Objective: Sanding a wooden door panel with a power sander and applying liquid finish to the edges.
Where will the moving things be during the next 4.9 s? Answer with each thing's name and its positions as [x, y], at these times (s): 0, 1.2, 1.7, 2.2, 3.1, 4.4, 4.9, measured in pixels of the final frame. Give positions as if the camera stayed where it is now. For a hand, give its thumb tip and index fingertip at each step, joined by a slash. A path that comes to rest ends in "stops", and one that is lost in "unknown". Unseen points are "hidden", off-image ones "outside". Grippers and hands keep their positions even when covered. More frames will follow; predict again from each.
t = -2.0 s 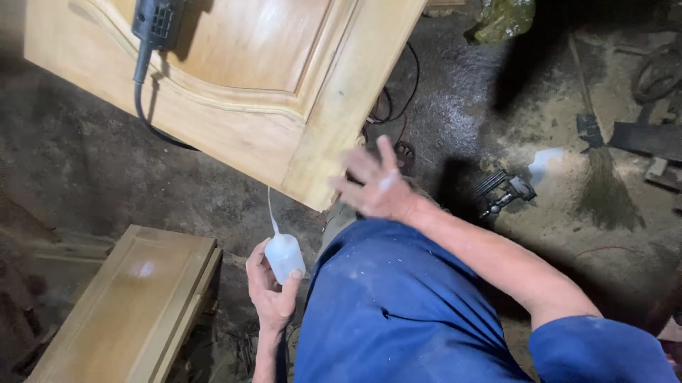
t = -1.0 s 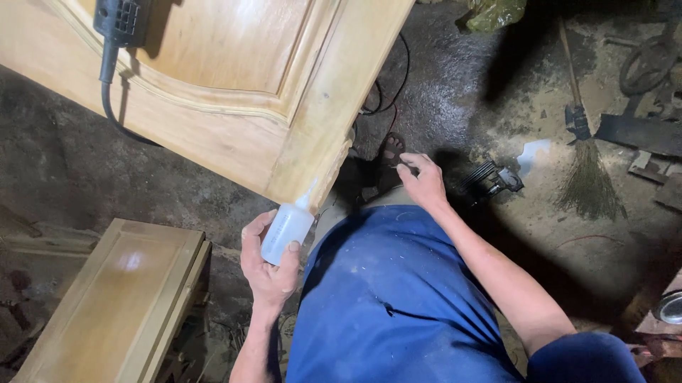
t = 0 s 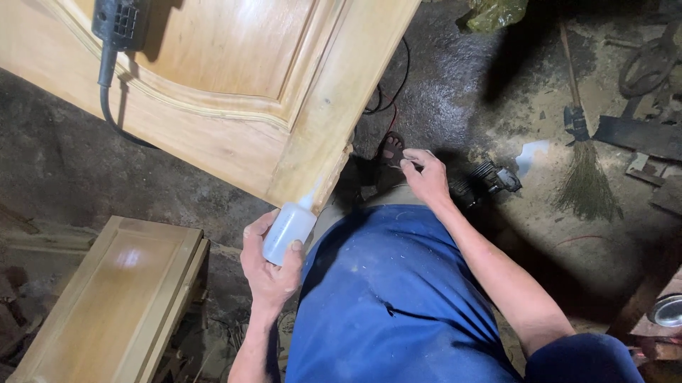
translucent plastic squeeze bottle with long nozzle: [289, 234] [286, 246] [288, 245] [285, 255] [283, 262] [278, 278] [275, 288]
left hand: [297, 241]/[274, 215] [294, 253]/[270, 229] [295, 253]/[272, 229] [293, 265]/[269, 239] [291, 273]/[268, 246] [287, 289]/[263, 263] [284, 298]/[261, 273]

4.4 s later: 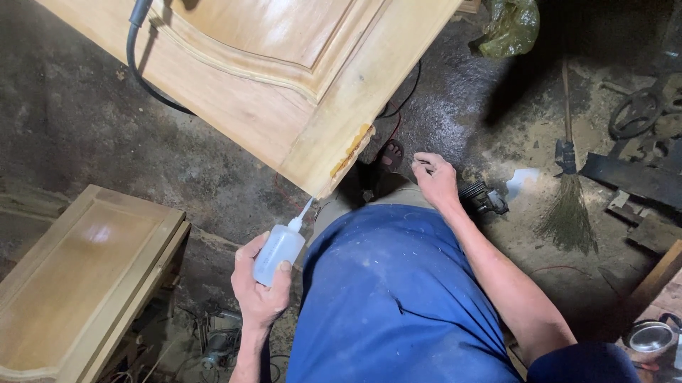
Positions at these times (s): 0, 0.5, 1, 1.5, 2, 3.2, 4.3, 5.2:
translucent plastic squeeze bottle with long nozzle: [278, 254] [274, 264] [269, 271] [273, 263] [268, 263] [305, 204] [361, 101] [297, 183]
left hand: [287, 265]/[264, 238] [282, 275]/[260, 248] [276, 280]/[254, 254] [278, 274]/[257, 248] [268, 272]/[261, 246] [322, 203]/[306, 180] [358, 122]/[365, 86] [309, 184]/[311, 158]
right hand: [416, 164]/[413, 157] [415, 164]/[412, 157] [415, 165]/[411, 158] [415, 166]/[411, 158] [415, 165]/[412, 158] [458, 175]/[460, 167] [411, 240]/[415, 235] [401, 250]/[404, 246]

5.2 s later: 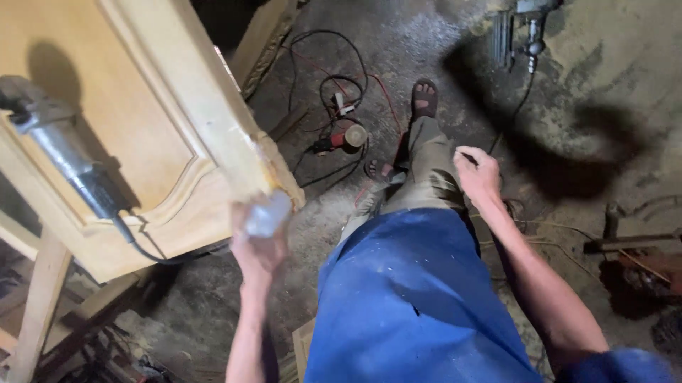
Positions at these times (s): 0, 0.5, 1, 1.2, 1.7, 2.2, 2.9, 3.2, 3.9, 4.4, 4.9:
translucent plastic squeeze bottle with long nozzle: [266, 215] [293, 255] [242, 176] [297, 248] [287, 232] [245, 144] [323, 255] [426, 197] outside outside hidden
left hand: [281, 205]/[249, 192] [302, 258]/[273, 237] [223, 173]/[217, 160] [309, 250]/[282, 237] [300, 237]/[261, 247] [266, 141]/[232, 134] [330, 260]/[311, 237] [384, 266]/[383, 230] [436, 160]/[434, 171] [419, 214]/[416, 203] [280, 241]/[272, 228]
right hand: [457, 157]/[459, 150] [447, 148]/[443, 142] [437, 155]/[433, 151] [439, 126]/[433, 122] [353, 120]/[342, 120] [295, 142]/[278, 134] [343, 265]/[320, 217] [410, 214]/[413, 181] outside outside outside

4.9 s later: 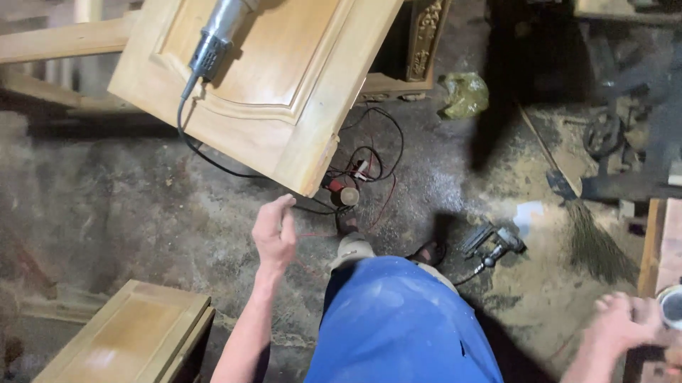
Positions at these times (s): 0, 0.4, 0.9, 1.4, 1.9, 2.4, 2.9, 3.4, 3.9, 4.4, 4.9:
red power sander with round disc: [340, 189] [340, 189] [340, 189] [340, 189] [340, 189] [340, 189] [343, 187] [413, 229] [432, 234] [518, 189] [600, 145]
left hand: [284, 212]/[290, 199] [231, 163]/[242, 150] [228, 123]/[235, 110] [214, 100]/[219, 82] [335, 251]/[346, 235] [360, 245]/[360, 242] [354, 206]/[348, 187] [405, 256]/[419, 225] [412, 264]/[425, 188] [377, 223]/[379, 185] [489, 217]/[482, 153]
right hand: [620, 298]/[637, 303] [498, 311]/[512, 308] [447, 322]/[459, 321] [433, 316]/[446, 316] [430, 305]/[441, 302] [381, 325]/[398, 306] [385, 322]/[395, 302] [407, 280]/[428, 264] [520, 310]/[519, 258] unknown

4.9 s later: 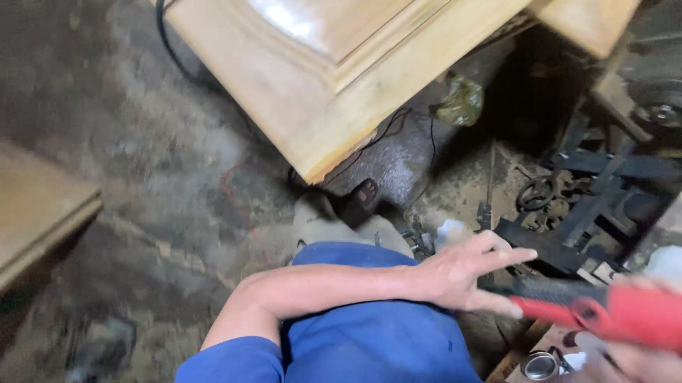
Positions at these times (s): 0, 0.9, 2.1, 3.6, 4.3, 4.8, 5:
red power sander with round disc: [639, 314] [418, 209] [420, 156] [392, 173] [412, 157] [337, 199] [377, 181]
left hand: [510, 315]/[533, 255] [452, 289]/[467, 247] [470, 234]/[468, 209] [442, 249]/[438, 220] [458, 235]/[456, 212] [423, 263]/[422, 232] [446, 245]/[443, 219]
right hand: outside [393, 232]/[413, 213] [386, 182]/[411, 159] [362, 200]/[392, 175] [386, 188]/[414, 164] [333, 229]/[353, 198] [363, 205]/[391, 176]

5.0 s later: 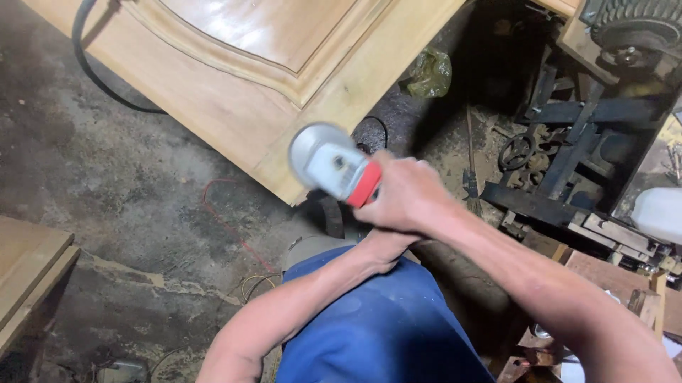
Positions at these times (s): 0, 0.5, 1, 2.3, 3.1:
red power sander with round disc: [364, 183] [538, 74] [545, 207] [532, 296] [418, 246]
left hand: [444, 230]/[436, 202] [543, 181]/[514, 158] [439, 265]/[460, 231] [478, 344]/[484, 296] [360, 318]/[372, 288]
right hand: [355, 213]/[378, 175] [511, 57]/[522, 54] [552, 204]/[530, 194] [550, 328]/[530, 287] [425, 239]/[410, 234]

